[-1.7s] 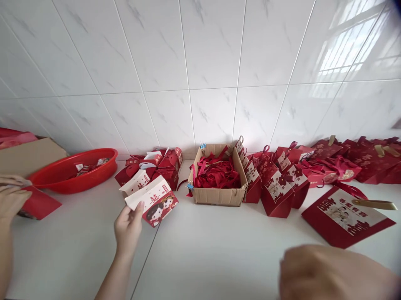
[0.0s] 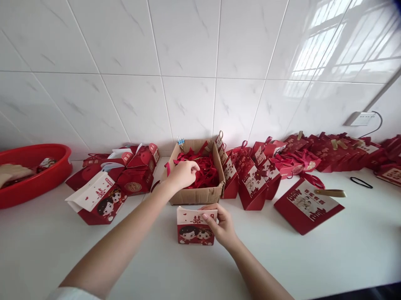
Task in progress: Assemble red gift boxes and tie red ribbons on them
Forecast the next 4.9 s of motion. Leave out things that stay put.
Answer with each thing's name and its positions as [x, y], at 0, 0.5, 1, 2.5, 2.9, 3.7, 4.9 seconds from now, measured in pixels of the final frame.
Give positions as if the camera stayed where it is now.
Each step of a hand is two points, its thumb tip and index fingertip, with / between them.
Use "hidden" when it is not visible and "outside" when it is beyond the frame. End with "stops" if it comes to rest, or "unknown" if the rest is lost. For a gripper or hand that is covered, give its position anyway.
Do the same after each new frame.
red gift box with cartoon couple: [196, 227] [198, 223] [198, 224] [182, 219] [185, 216] [197, 194] [186, 197]
red ribbon loop: hidden hidden [205, 165] [165, 214] [175, 210] [191, 208] [200, 215]
right hand: [204, 214]/[203, 215] [204, 213]/[202, 213] [205, 212]/[203, 213] [192, 224]/[183, 223] [192, 222]/[188, 221] [204, 182]/[201, 183] [198, 208]/[189, 203]

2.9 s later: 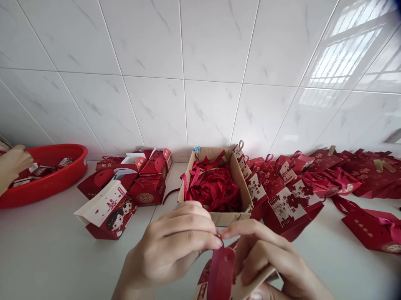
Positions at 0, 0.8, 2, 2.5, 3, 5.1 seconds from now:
red gift box with cartoon couple: [235, 279] [240, 235] [234, 246] [224, 242] [225, 244] [238, 266]
red ribbon loop: [221, 269] [249, 275] [266, 291] [265, 260] [259, 256] [289, 299]
left hand: [212, 243]/[224, 250] [217, 238]/[233, 245] [237, 270]/[228, 257] [226, 230]/[222, 234] [234, 233]/[235, 234] [232, 260]/[227, 263]
right hand: [247, 294]/[243, 292] [247, 216]/[244, 217] [254, 268]/[248, 268] [259, 236]/[279, 237] [264, 233]/[259, 239] [305, 284]/[318, 295]

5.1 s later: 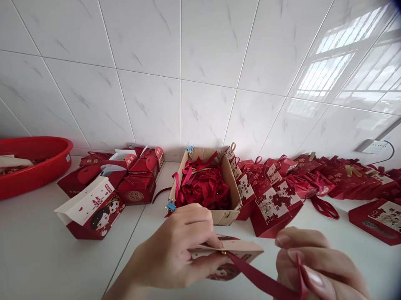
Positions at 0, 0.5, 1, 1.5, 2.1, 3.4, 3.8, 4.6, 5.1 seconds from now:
red gift box with cartoon couple: [227, 257] [225, 240] [226, 243] [224, 250] [222, 258] [213, 241] [215, 238] [220, 237] [220, 237]
red ribbon loop: [269, 281] [242, 235] [242, 240] [243, 245] [242, 241] [223, 202] [227, 198] [229, 199] [230, 200]
left hand: [221, 252]/[216, 254] [222, 239]/[222, 245] [222, 239]/[227, 246] [224, 246]/[226, 250] [216, 236]/[215, 231] [216, 212]/[212, 214] [219, 211]/[216, 212] [228, 215]/[219, 211] [225, 214]/[219, 214]
right hand: [283, 268]/[293, 273] [238, 231]/[230, 226] [236, 239]/[227, 237] [242, 240]/[229, 239] [246, 243]/[230, 242] [222, 220]/[219, 213] [222, 211]/[218, 209] [221, 210]/[221, 212] [221, 210]/[223, 210]

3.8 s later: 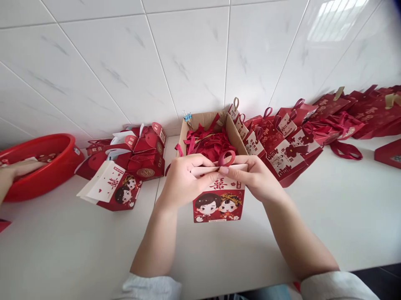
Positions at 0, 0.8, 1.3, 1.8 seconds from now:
left hand: [220, 173]/[217, 174] [231, 175]/[221, 173] [228, 175]/[221, 176] [232, 173]/[226, 168]
right hand: [222, 173]/[218, 171] [221, 172]/[223, 173] [221, 171]/[226, 171] [222, 166]/[231, 168]

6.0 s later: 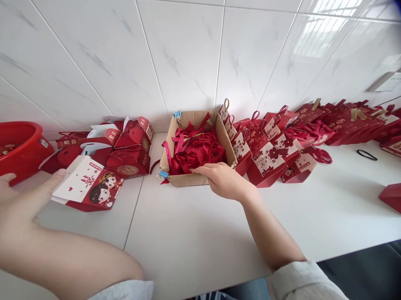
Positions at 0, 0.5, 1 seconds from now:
right hand: [212, 177]/[193, 174] [211, 177]/[192, 174] [252, 147]/[228, 127]

